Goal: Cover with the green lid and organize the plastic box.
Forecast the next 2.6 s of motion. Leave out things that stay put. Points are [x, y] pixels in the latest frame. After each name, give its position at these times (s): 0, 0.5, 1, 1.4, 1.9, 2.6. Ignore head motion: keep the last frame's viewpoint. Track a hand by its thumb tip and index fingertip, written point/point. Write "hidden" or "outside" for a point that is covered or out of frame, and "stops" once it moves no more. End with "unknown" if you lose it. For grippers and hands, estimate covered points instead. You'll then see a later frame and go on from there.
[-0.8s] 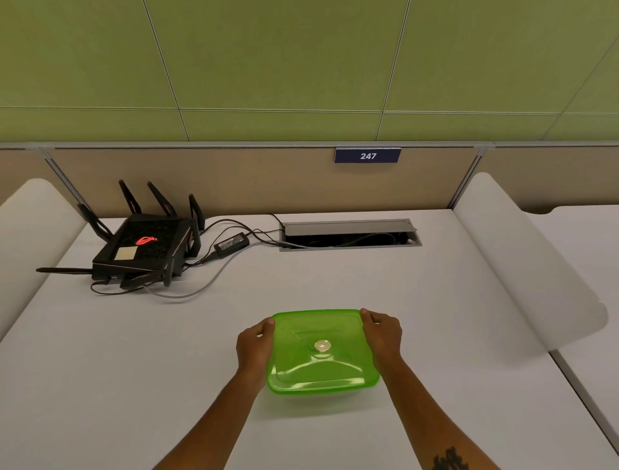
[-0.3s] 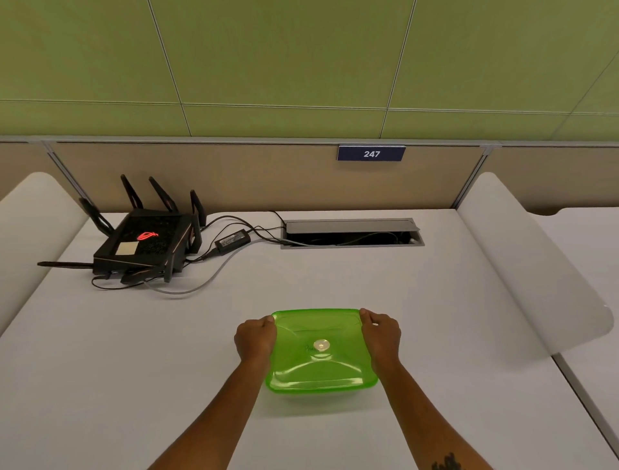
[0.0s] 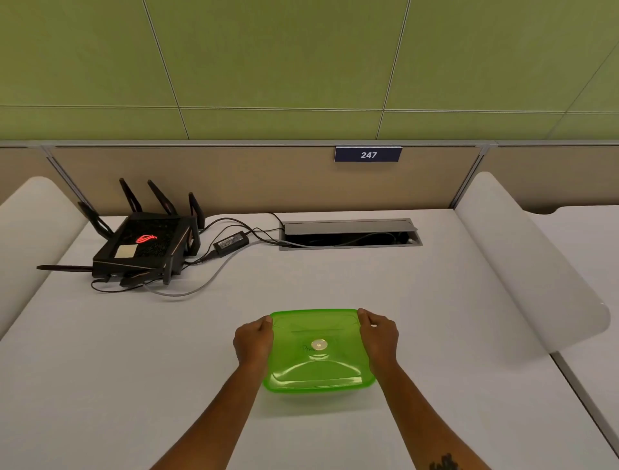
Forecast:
plastic box with green lid: [319, 352] [319, 354] [318, 356] [319, 354] [316, 293] [312, 259]
left hand: [268, 320]/[274, 336] [274, 375]/[270, 368] [275, 384]/[270, 370] [275, 381]/[272, 367] [277, 309]/[276, 302] [280, 272]/[279, 270]
right hand: [361, 311]/[356, 318] [365, 373]/[372, 379] [365, 374]/[374, 381] [364, 372]/[375, 378] [356, 309]/[365, 315] [348, 269]/[355, 273]

